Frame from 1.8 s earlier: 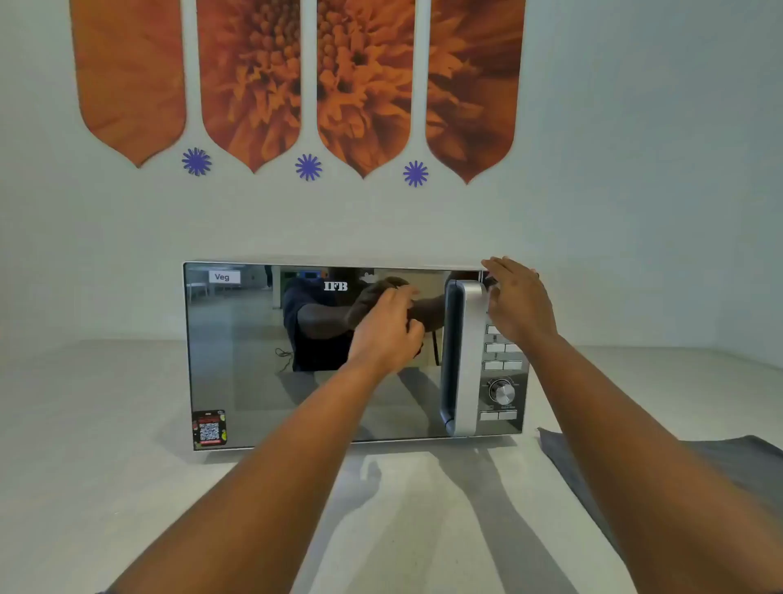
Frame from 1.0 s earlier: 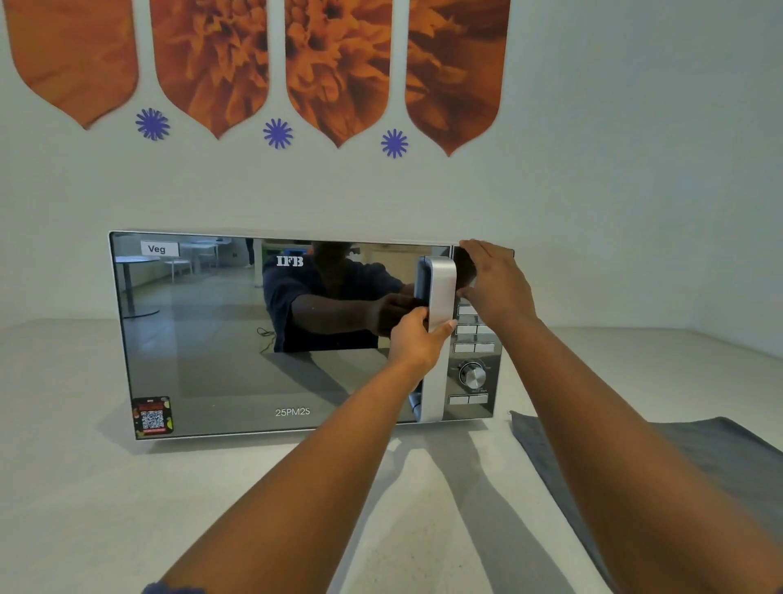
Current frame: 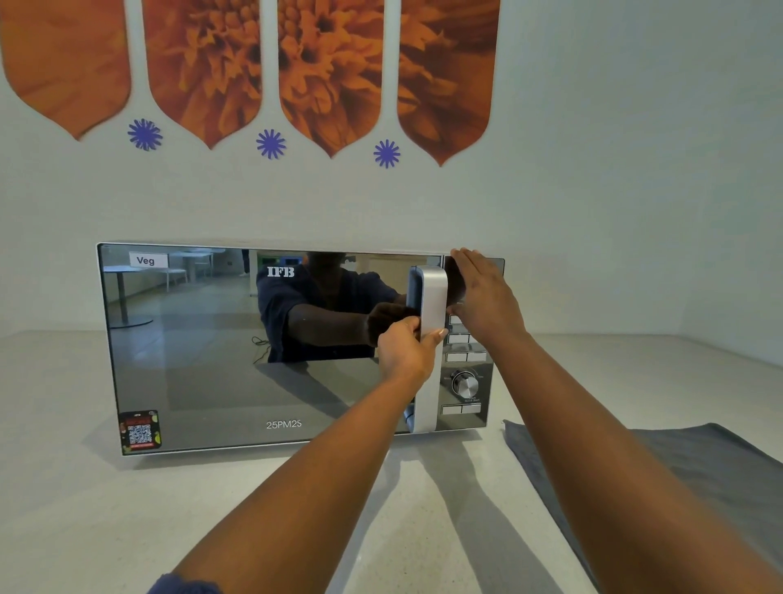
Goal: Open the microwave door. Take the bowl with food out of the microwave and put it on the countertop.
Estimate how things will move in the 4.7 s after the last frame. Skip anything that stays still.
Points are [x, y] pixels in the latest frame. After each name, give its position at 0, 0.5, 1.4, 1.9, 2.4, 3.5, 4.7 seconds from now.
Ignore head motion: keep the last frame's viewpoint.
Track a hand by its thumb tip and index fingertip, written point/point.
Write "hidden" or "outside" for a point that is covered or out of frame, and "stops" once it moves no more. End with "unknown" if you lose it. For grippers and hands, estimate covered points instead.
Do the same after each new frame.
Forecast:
mirrored microwave door with silver handle: [276, 345] [276, 348] [289, 365] [269, 390] [235, 417] [2, 436] outside
left hand: [439, 325]/[425, 326] [445, 316]/[433, 313] [460, 346]/[456, 349] [401, 391]/[403, 458] [121, 502]/outside unknown
right hand: [448, 304]/[457, 248] [456, 280]/[454, 250] [444, 262]/[432, 250] [369, 242]/[323, 262] [219, 232]/[155, 259] outside [263, 340]/[253, 330]

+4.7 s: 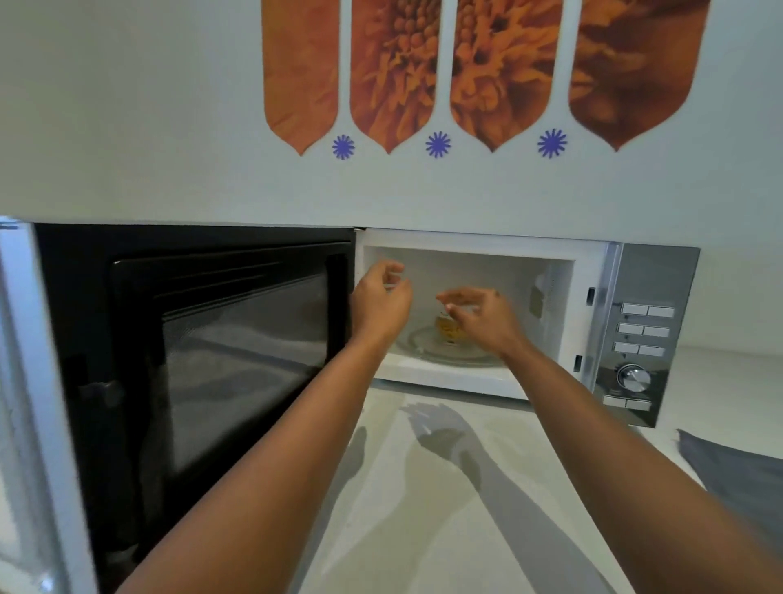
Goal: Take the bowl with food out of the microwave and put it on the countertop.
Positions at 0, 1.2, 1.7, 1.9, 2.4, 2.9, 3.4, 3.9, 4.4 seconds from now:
glass bowl of orange snacks: [450, 326] [451, 324] [460, 314] [463, 312] [468, 317] [525, 313] [680, 341] outside outside
left hand: [400, 278]/[406, 266] [426, 305]/[428, 307] [436, 309]/[438, 308] [439, 299]/[439, 308] [438, 291]/[456, 303] [493, 290]/[513, 296] [632, 304]/[662, 319] outside outside
right hand: [445, 305]/[437, 298] [466, 323]/[465, 318] [480, 322]/[475, 315] [482, 316]/[478, 311] [484, 322]/[478, 308] [564, 296]/[543, 294] [756, 328]/[717, 312] outside outside

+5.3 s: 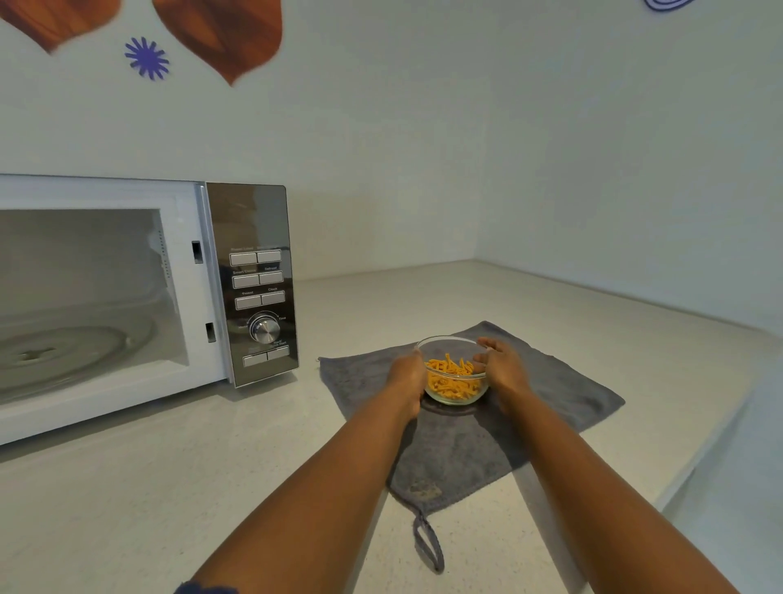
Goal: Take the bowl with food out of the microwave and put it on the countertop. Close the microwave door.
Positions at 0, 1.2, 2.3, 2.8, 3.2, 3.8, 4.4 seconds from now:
left hand: [415, 349]/[438, 364] [166, 301]/[132, 246] unknown
right hand: [489, 353]/[473, 340] [277, 241]/[282, 216] unknown

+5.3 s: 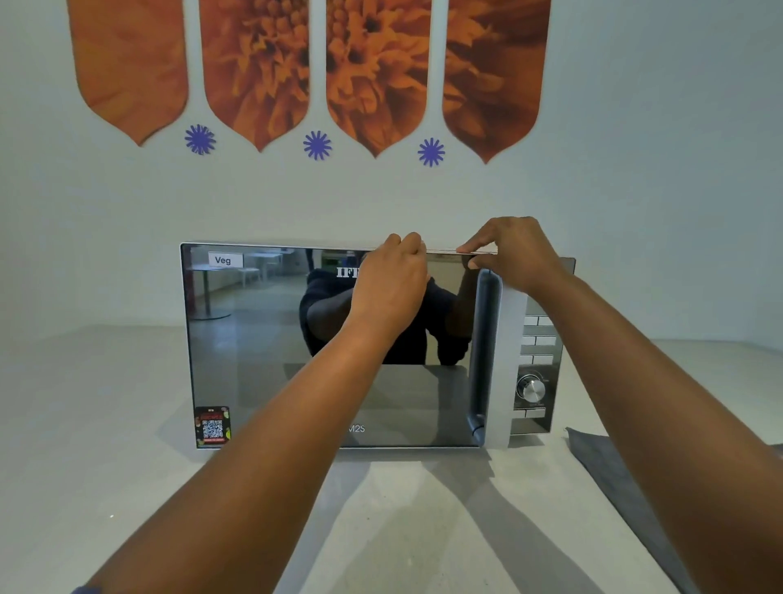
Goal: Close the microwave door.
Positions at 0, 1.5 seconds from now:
left hand: [422, 262]/[418, 244] [407, 268]/[414, 241]
right hand: [470, 259]/[462, 243] [465, 254]/[480, 251]

